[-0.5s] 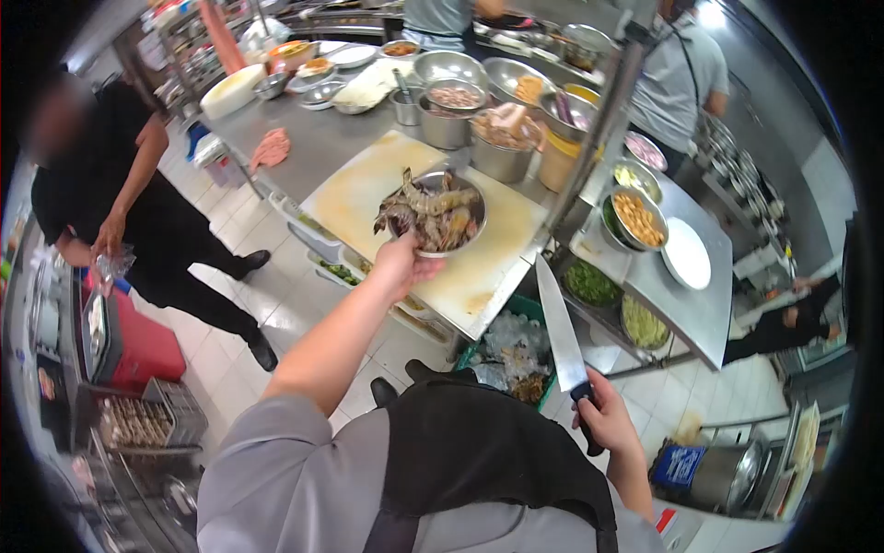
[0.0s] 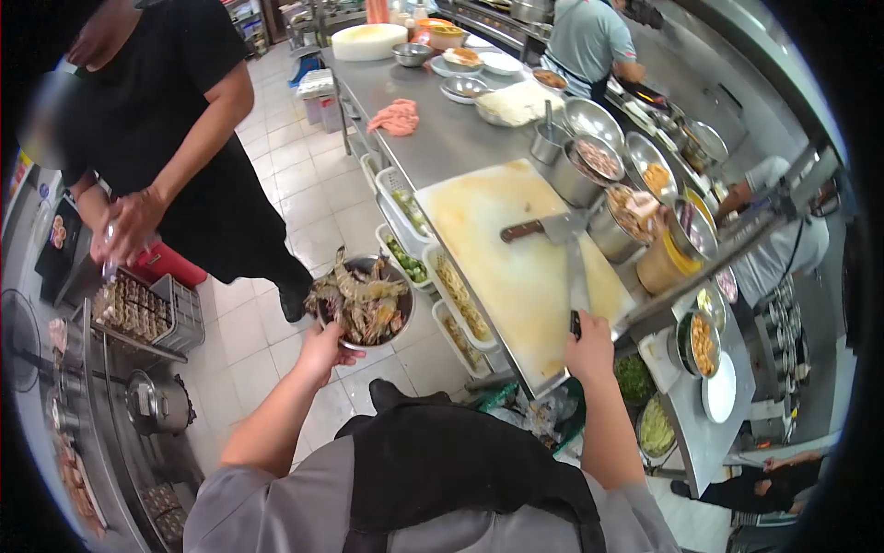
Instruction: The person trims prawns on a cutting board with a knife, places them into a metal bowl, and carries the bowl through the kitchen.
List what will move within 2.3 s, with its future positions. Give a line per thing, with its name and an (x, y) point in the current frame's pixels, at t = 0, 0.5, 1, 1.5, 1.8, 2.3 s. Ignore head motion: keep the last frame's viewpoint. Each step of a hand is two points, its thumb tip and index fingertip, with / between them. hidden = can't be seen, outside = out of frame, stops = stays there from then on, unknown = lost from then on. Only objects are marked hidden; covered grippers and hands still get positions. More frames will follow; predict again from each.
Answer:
metal bowl of prawns: (363, 301) (335, 258) (272, 228) (232, 219) (225, 172) (216, 153)
black-handled chef's knife: (576, 288) (537, 233) hidden hidden hidden hidden
left hand: (341, 326)/(345, 324) (314, 280)/(322, 282) (265, 246)/(273, 251) (224, 230)/(230, 233) (219, 183)/(225, 185) (213, 158)/(217, 161)
right hand: (573, 338)/(585, 310) (513, 270)/(519, 245) (420, 151)/(418, 138) (318, 136)/(322, 135) (336, 77)/(339, 82) (394, 56)/(400, 58)

